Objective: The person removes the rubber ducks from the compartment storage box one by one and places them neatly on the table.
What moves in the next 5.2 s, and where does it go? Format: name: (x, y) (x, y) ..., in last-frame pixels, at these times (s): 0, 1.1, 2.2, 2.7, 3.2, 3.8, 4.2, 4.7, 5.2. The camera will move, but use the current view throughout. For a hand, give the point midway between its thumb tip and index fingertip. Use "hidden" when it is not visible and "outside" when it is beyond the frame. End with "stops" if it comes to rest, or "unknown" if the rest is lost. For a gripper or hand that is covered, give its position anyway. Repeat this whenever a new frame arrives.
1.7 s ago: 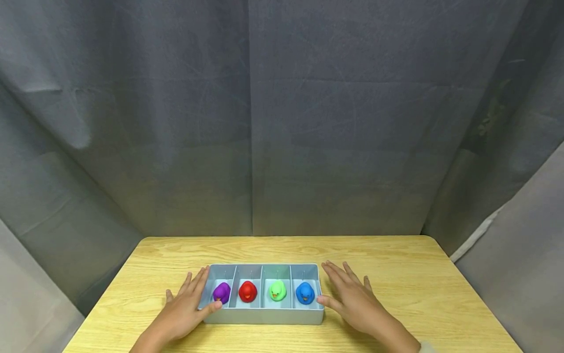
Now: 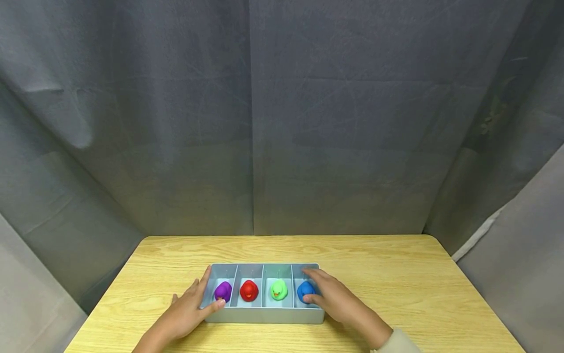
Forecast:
blue rubber duck: (306, 291) (306, 293) (305, 291) (307, 287) (310, 282) (318, 275) (325, 275) (334, 278) (339, 283)
right hand: (311, 280) (312, 289) (311, 287) (313, 284) (316, 277) (323, 270) (330, 269) (339, 273) (344, 278)

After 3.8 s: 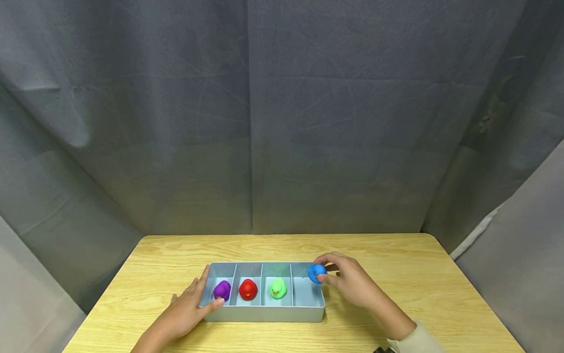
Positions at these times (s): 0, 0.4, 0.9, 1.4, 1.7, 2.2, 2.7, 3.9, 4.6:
blue rubber duck: (317, 274) (324, 274) (333, 277) (337, 282) (338, 286) (340, 291) stops
right hand: (322, 268) (329, 268) (338, 272) (343, 276) (343, 279) (344, 285) (345, 288) (345, 282) (338, 272)

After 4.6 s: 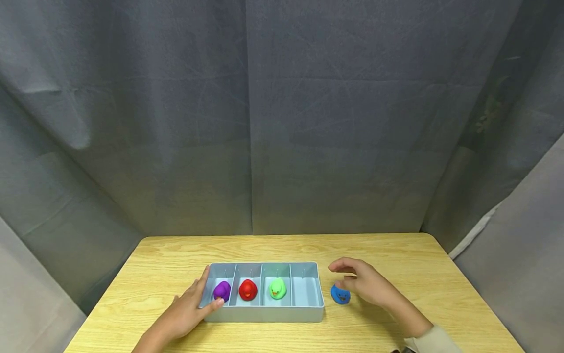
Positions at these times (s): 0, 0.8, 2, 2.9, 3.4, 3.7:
right hand: (337, 271) (321, 265) (293, 272) (286, 277) (284, 280) (282, 282)

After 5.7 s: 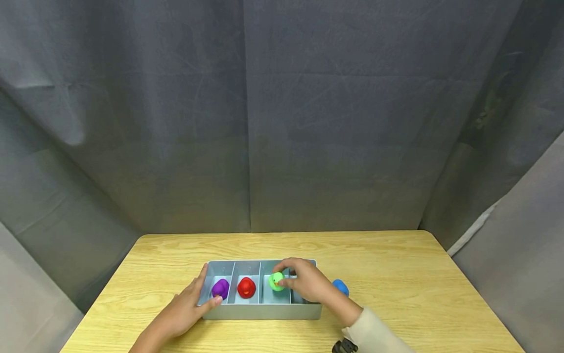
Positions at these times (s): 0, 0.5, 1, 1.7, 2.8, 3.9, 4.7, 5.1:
green rubber duck: (277, 281) (282, 277) (288, 274) (302, 274) (329, 273) (351, 280) (359, 286) (360, 289)
right hand: (285, 276) (290, 271) (294, 268) (306, 269) (333, 268) (355, 275) (363, 282) (362, 284)

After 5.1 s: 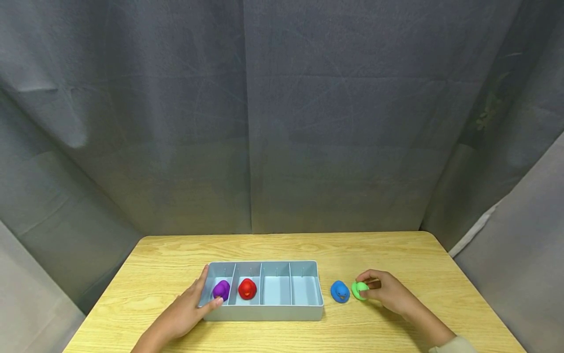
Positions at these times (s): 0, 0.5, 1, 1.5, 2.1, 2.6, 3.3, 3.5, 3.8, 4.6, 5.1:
right hand: (363, 285) (364, 285) (365, 280) (359, 274) (345, 270) (329, 269) (306, 272) (299, 273) (288, 275) (266, 280) (257, 280)

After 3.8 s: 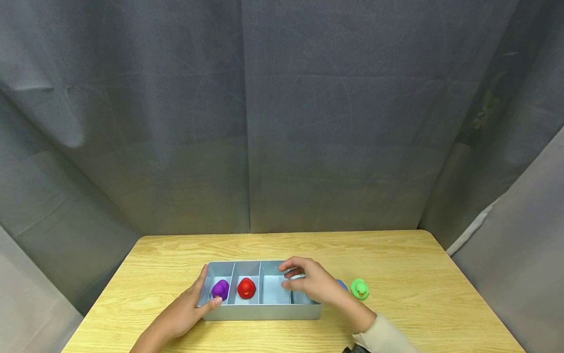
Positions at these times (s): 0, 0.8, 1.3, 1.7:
right hand: (287, 274) (265, 279) (256, 279) (253, 280)

